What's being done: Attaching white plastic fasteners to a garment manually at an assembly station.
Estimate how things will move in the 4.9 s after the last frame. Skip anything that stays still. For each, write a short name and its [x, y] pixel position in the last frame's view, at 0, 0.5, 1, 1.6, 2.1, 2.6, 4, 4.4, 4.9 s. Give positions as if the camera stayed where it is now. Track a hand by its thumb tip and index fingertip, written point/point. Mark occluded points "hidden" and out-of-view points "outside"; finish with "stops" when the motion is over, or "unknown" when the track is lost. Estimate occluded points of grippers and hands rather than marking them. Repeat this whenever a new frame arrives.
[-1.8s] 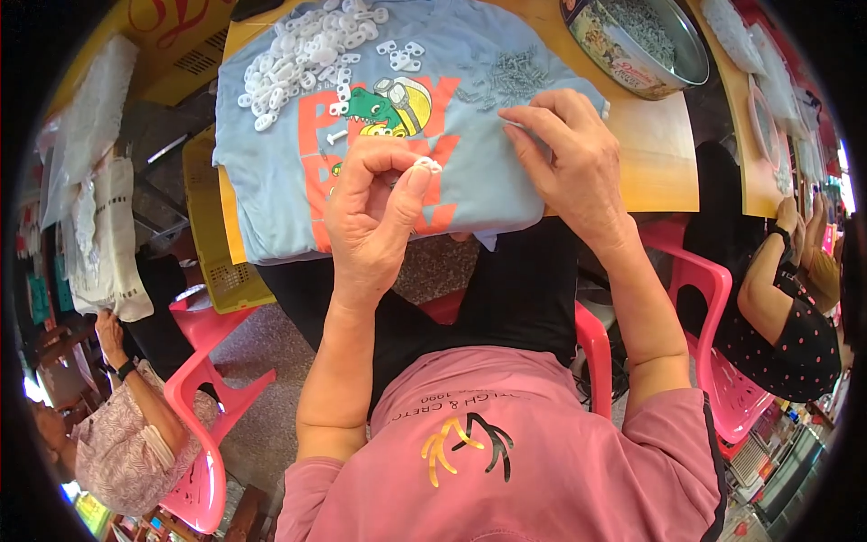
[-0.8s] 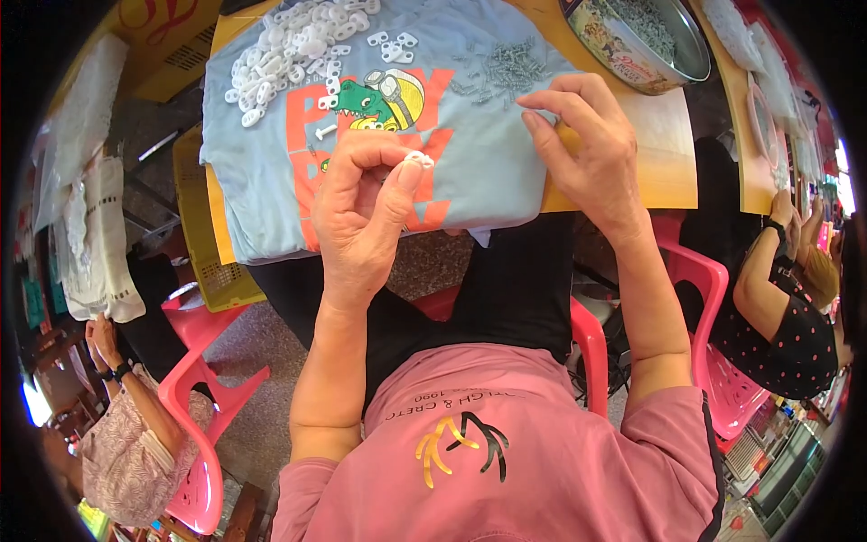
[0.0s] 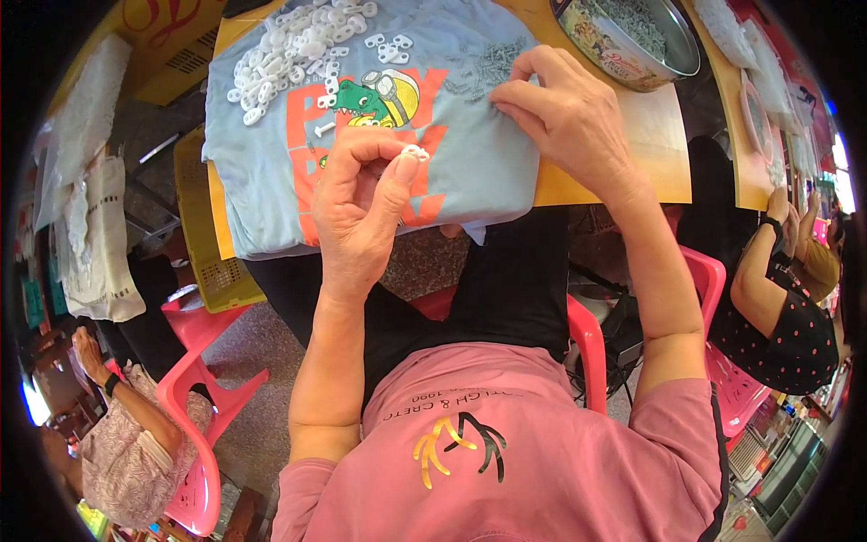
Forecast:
white plastic fastener: [416, 153] [417, 152] [417, 150] [421, 148] [422, 150] [424, 148] [406, 132] [399, 132] [412, 140]
small metal spring: hidden hidden hidden [435, 143] [435, 141] [434, 140] hidden [440, 122] [426, 129]
left hand: [412, 162]/[405, 152] [413, 162]/[406, 152] [414, 160]/[407, 150] [415, 158]/[409, 151] [420, 159]/[412, 153] [420, 155]/[412, 152] [401, 136]/[399, 133] [396, 142]/[393, 134] [403, 146]/[401, 132]
right hand: [513, 102]/[512, 91] [508, 104]/[511, 96] [510, 105]/[510, 96] [444, 135]/[435, 141] [446, 136]/[433, 141] [446, 135]/[439, 139] [441, 130]/[424, 120] [458, 124]/[447, 114] [450, 120]/[449, 117]

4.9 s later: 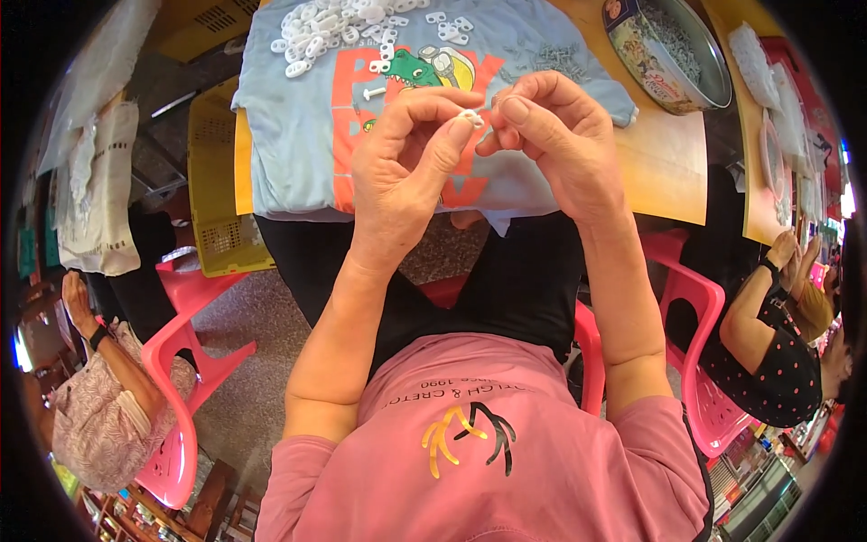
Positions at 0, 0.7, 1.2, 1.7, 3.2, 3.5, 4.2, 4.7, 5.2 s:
white plastic fastener: [471, 118] [473, 128] [473, 115] [470, 113] [440, 97] [448, 99] [460, 107] stops
small metal spring: [486, 110] [499, 103] [507, 98] hidden hidden hidden [482, 109] [480, 109] hidden
left hand: [462, 121]/[461, 108] [465, 136]/[465, 124] [463, 119]/[465, 110] [464, 120]/[465, 107] [427, 98]/[435, 93] [433, 103]/[440, 96] [454, 113]/[456, 104] [459, 116]/[458, 111] [465, 116]/[461, 114]
right hand: [513, 105]/[509, 103] [499, 110]/[496, 80] [513, 112]/[509, 90] [509, 109]/[503, 88] [491, 139]/[472, 119] [492, 142]/[486, 129] [502, 103]/[493, 93] [489, 102]/[483, 101] [484, 104]/[482, 102]

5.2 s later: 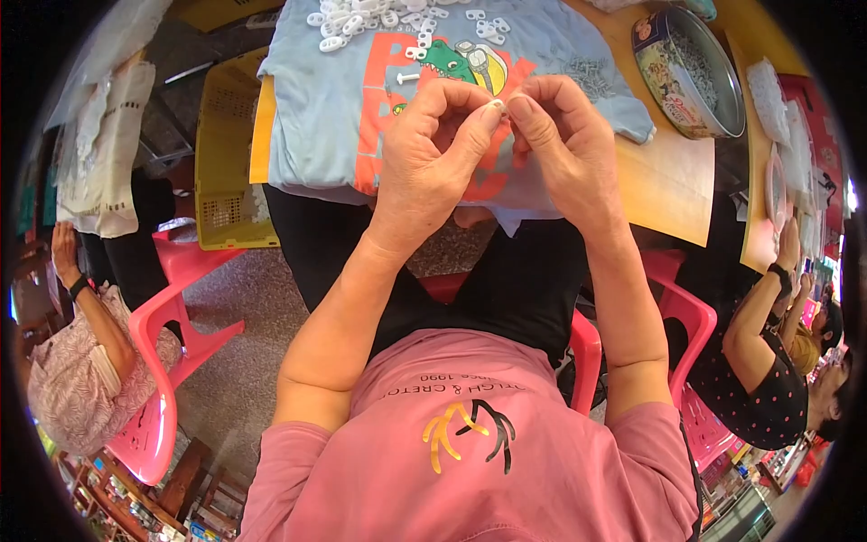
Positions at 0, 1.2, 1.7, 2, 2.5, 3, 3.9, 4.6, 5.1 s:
white plastic fastener: [497, 106] [484, 98] [506, 103] [516, 111] [511, 110] [518, 110] [521, 115] [515, 113] [507, 108]
left hand: [495, 111]/[490, 109] [484, 105]/[479, 101] [508, 113]/[507, 118] [510, 118]/[512, 121] [505, 116]/[503, 121] [514, 120]/[511, 125] [519, 124]/[517, 131] [514, 120]/[510, 126] [507, 117]/[505, 123]
right hand: [514, 103]/[511, 101] [503, 97]/[502, 94] [544, 103]/[526, 108] [551, 112]/[535, 113] [548, 111]/[533, 112] [551, 110]/[533, 111] [552, 117]/[539, 113] [542, 113]/[534, 109] [528, 105]/[522, 100]

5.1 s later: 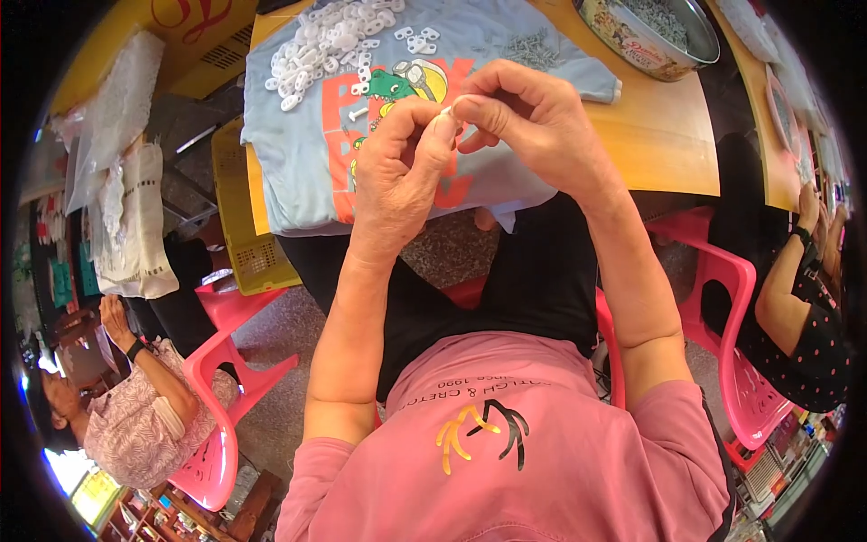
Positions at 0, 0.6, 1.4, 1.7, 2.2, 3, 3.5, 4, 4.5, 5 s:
white plastic fastener: [448, 114] [460, 110] [460, 109] [460, 108] [451, 104] [445, 95] [446, 87] [418, 85] [396, 98] [418, 105]
left hand: [450, 123]/[453, 129] [456, 119]/[462, 119] [456, 121]/[462, 120] [455, 118]/[460, 119] [452, 115]/[456, 121] [446, 105]/[451, 107] [440, 94]/[455, 99] [404, 88]/[427, 92] [383, 109]/[397, 102] [410, 112]/[414, 106]
right hand: [462, 106]/[460, 102] [476, 96]/[473, 98] [477, 94]/[472, 101] [477, 96]/[472, 100] [470, 94]/[470, 96] [464, 86]/[460, 84] [478, 72]/[463, 80] [480, 83]/[469, 74] [517, 103]/[524, 93] [499, 113]/[502, 103]

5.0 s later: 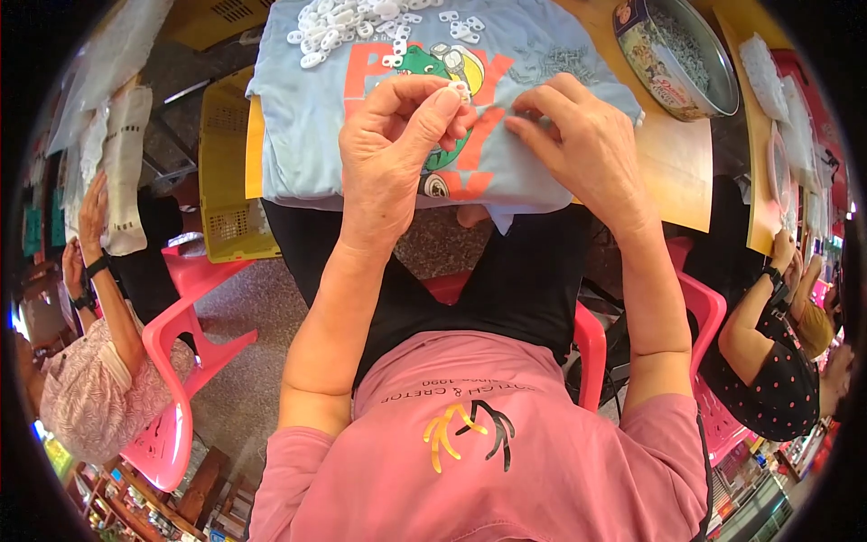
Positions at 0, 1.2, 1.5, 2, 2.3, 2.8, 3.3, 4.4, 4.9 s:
small metal spring: hidden [486, 110] [481, 98] [472, 82] hidden hidden hidden hidden hidden
right hand: [527, 117]/[532, 108] [500, 111]/[500, 101] [505, 82]/[489, 79] [484, 70]/[471, 83] [478, 71]/[472, 83] [468, 70]/[469, 80] [458, 70]/[459, 87] [454, 73]/[464, 71] [456, 80]/[465, 83]

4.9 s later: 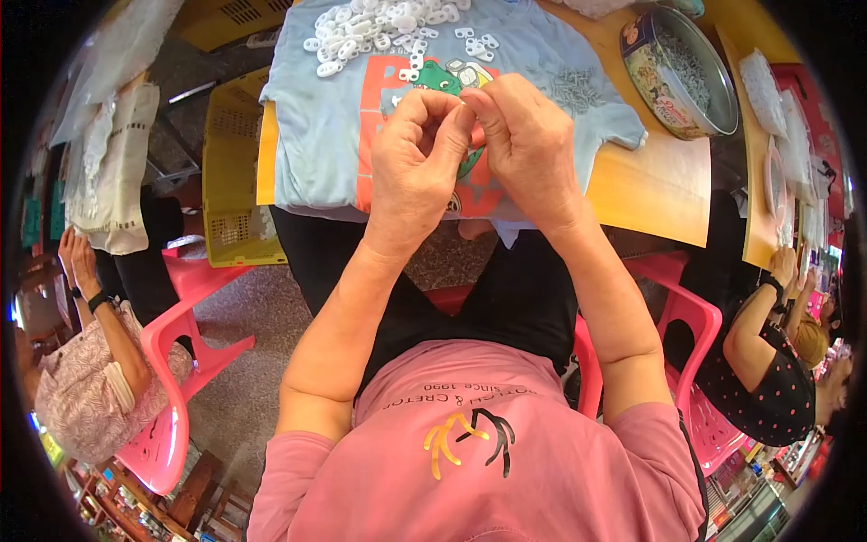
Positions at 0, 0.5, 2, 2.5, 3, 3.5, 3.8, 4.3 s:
white oval plastic fastener piece: hidden hidden [460, 2] [460, 2] [460, 2] [459, 4] [463, 9] [499, 83]
left hand: [474, 113]/[469, 117] [463, 110]/[466, 115] [466, 107]/[469, 114] [474, 113]/[473, 120] [471, 115]/[472, 121] [457, 105]/[457, 106] [453, 109]/[454, 110] [447, 105]/[450, 104]
right hand: [470, 97]/[479, 100] [507, 114]/[507, 105] [504, 113]/[511, 101] [497, 117]/[509, 112] [488, 116]/[497, 118] [467, 14]/outside [469, 23]/[464, 3] [515, 83]/[498, 73]

